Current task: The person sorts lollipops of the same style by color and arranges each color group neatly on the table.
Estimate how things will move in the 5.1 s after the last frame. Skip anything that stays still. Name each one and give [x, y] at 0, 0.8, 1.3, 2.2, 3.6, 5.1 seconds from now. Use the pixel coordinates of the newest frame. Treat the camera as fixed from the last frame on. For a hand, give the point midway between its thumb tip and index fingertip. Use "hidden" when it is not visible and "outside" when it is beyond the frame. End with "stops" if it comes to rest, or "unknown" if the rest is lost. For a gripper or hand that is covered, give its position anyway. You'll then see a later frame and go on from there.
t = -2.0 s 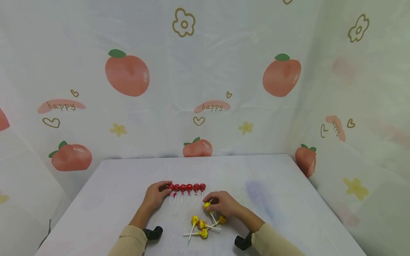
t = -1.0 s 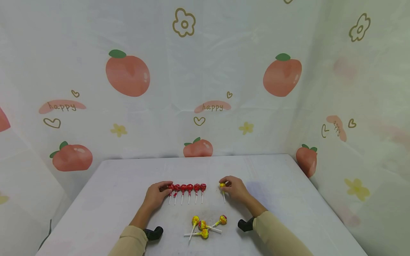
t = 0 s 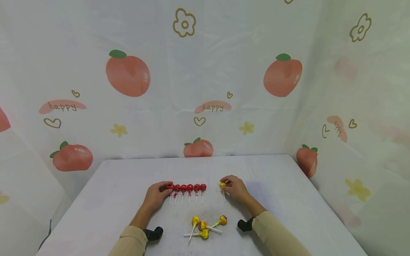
yellow lollipop: [222, 220] [222, 220] [222, 220] [222, 221] [233, 183] [230, 187]
right hand: [219, 186] [219, 193] [219, 215] [220, 222] [230, 184] [226, 186]

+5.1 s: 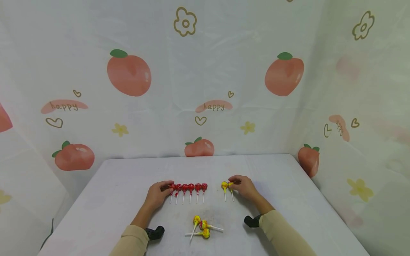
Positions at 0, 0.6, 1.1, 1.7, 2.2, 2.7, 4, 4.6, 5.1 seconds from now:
yellow lollipop: [197, 221] [197, 221] [197, 221] [197, 221] [196, 221] [196, 222] [220, 187] [234, 178] [238, 183]
right hand: [227, 185] [221, 180] [205, 197] [191, 217] [191, 221] [190, 221] [215, 186] [232, 177] [236, 182]

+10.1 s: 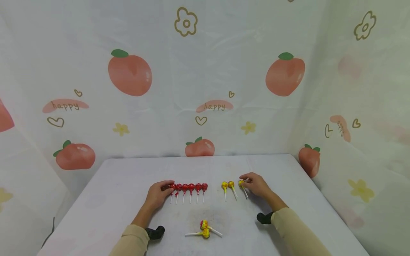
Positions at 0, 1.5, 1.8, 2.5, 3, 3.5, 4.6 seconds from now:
right hand: [240, 183] [230, 185] [229, 185] [230, 185] [235, 184] [234, 181] [220, 187]

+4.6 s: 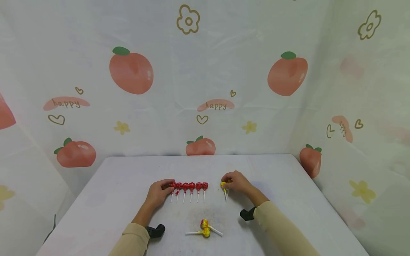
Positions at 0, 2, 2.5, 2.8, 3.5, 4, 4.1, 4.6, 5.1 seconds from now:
right hand: [221, 186] [227, 187] [228, 185] [233, 183] [238, 186] [235, 187] [235, 187] [235, 187] [235, 180]

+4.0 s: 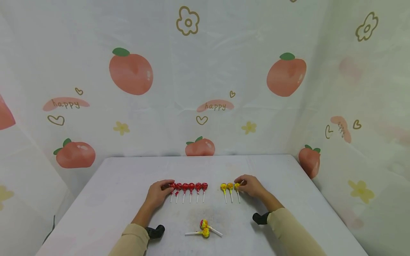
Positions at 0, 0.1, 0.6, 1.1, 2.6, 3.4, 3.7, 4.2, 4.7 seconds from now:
yellow and red lollipop: [204, 224] [204, 224] [204, 224] [204, 224] [204, 225] [214, 208] [223, 190] [239, 179] [245, 185]
right hand: [234, 187] [234, 187] [235, 187] [234, 181] [199, 226] [209, 209] [219, 191] [236, 177] [243, 184]

